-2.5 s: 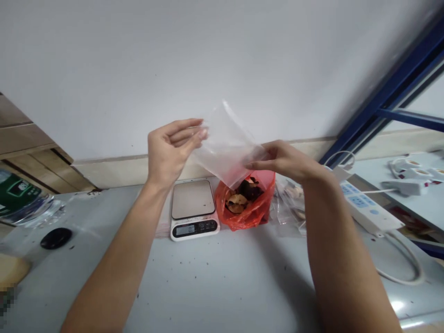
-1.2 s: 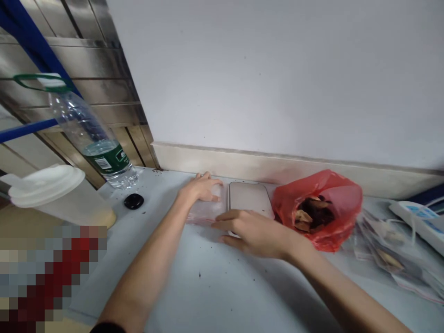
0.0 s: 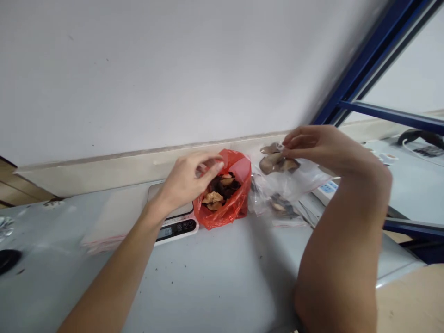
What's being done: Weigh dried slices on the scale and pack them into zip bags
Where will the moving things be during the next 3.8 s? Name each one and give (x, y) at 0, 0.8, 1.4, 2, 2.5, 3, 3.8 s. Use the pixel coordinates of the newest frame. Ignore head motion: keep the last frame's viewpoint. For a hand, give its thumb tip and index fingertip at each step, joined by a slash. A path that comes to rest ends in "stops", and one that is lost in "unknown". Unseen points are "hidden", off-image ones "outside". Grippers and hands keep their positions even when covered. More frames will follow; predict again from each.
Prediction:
clear zip bag: (286, 170) (174, 183) (168, 190) (183, 174) (203, 171) (222, 154) (126, 166)
left hand: (223, 164)/(224, 163) (166, 162)/(166, 155) (174, 189)/(176, 196) (173, 153)/(179, 153) (185, 155)/(182, 148) (208, 140)/(208, 137) (110, 178)/(112, 184)
right hand: (276, 155)/(282, 152) (188, 180)/(206, 181) (180, 188)/(193, 189) (203, 187)/(194, 170) (231, 185)/(241, 191) (241, 175)/(241, 160) (164, 155)/(165, 153)

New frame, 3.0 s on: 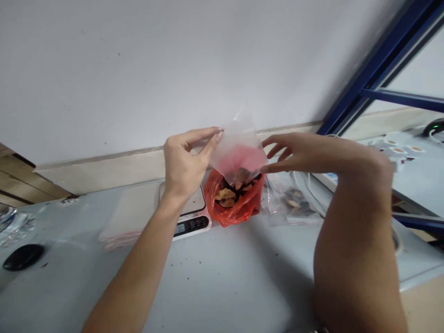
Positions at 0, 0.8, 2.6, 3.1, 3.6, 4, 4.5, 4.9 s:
clear zip bag: (239, 148) (144, 162) (126, 218) stops
clear zip bag: (293, 200) (293, 200) (293, 200) (295, 196) (273, 181) (191, 169) (158, 189) (151, 196)
left hand: (224, 134)/(223, 130) (123, 175)/(125, 180) (245, 183)/(250, 185) (240, 182)/(246, 184) (257, 174)/(253, 153) (188, 135)/(187, 142) (177, 172)/(172, 168) (178, 188)/(181, 199)
right hand: (256, 170)/(254, 155) (178, 150)/(178, 148) (287, 184)/(284, 177) (284, 184)/(279, 181) (272, 157)/(277, 146) (226, 176)/(235, 174) (170, 184)/(195, 180) (168, 190)/(190, 185)

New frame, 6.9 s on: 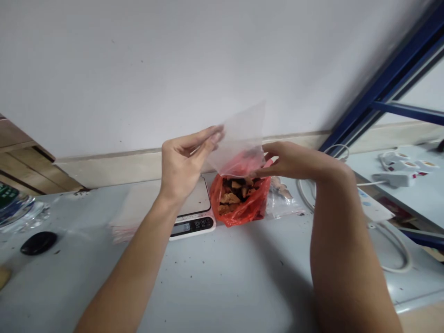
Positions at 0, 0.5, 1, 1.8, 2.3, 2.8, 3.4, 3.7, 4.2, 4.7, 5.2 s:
clear zip bag: (238, 142) (205, 141) (117, 193) (141, 218) (132, 209) stops
clear zip bag: (283, 198) (283, 198) (283, 198) (283, 198) (283, 198) (283, 198) (293, 187) (297, 168) (219, 163) (204, 179) (203, 172)
left hand: (222, 135)/(222, 129) (179, 135)/(175, 132) (117, 181)/(123, 188) (161, 206)/(165, 190) (166, 191)/(168, 177) (228, 182)/(230, 181) (220, 161)/(222, 158) (235, 151)/(231, 148) (203, 146)/(193, 143) (211, 178)/(214, 182) (194, 163)/(197, 167)
right hand: (247, 176)/(242, 169) (232, 151)/(238, 148) (150, 191)/(139, 197) (151, 244)/(143, 246) (206, 177)/(200, 184) (276, 170)/(281, 167) (286, 177)/(295, 169) (294, 155)/(305, 142) (243, 168)/(251, 175) (204, 178)/(216, 177) (225, 161)/(219, 159)

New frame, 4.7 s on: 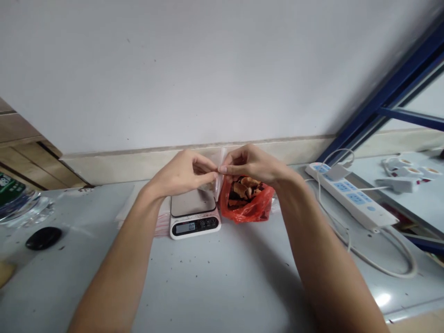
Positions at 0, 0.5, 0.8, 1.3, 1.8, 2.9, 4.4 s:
clear zip bag: (214, 178) (212, 172) (223, 160) (248, 158) (258, 147) (130, 170) (157, 207)
clear zip bag: (275, 203) (275, 203) (275, 203) (275, 203) (275, 203) (275, 203) (292, 194)
left hand: (219, 177)/(222, 181) (203, 162)/(205, 166) (206, 140)/(207, 139) (234, 142)/(226, 134) (247, 135)/(251, 130) (114, 160)/(116, 168) (252, 183)/(253, 189)
right hand: (214, 178)/(225, 177) (233, 161)/(228, 159) (232, 177)/(219, 147) (269, 176)/(275, 180) (256, 169)/(253, 160) (169, 173)/(157, 173) (282, 188)/(291, 187)

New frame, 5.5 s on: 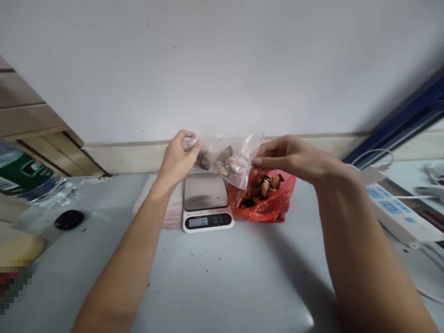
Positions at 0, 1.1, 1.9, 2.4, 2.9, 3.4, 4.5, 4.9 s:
clear zip bag: (225, 159) (209, 185) (216, 187) (223, 168) (248, 151) (266, 145) (187, 151) (156, 196)
left hand: (201, 144)/(196, 141) (220, 179)/(223, 186) (223, 182)/(224, 191) (215, 169)/(219, 176) (213, 139)/(215, 128) (237, 138)/(232, 137) (144, 163)/(141, 169) (150, 176)/(160, 173)
right hand: (245, 167)/(255, 172) (216, 179)/(227, 180) (232, 177)/(237, 183) (243, 161)/(236, 157) (249, 175)/(244, 125) unknown

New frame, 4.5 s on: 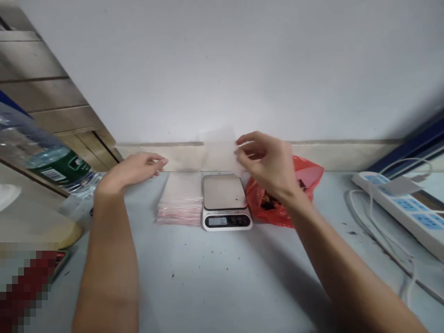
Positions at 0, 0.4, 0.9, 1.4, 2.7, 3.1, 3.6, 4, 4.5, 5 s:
clear zip bag: (219, 152) (178, 193) (185, 204) (184, 207) stops
red plastic bag of dried slices: (284, 194) (284, 194) (284, 194) (283, 190) (279, 181) (283, 184) stops
left hand: (171, 162)/(167, 167) (174, 173)/(181, 171) (198, 191)/(194, 172) (268, 191)/(265, 197) (213, 190)/(216, 180) (213, 192)/(215, 181) (212, 193)/(218, 182) (211, 192)/(218, 182) (204, 187)/(212, 182) (203, 188)/(210, 182)
right hand: (236, 153)/(231, 149) (183, 212)/(178, 217) (198, 215)/(183, 222) (304, 161)/(293, 156) (278, 177)/(293, 184) (279, 190)/(290, 196) (278, 190)/(299, 183) (276, 190)/(283, 177) (280, 197)/(275, 184) (278, 191)/(271, 186)

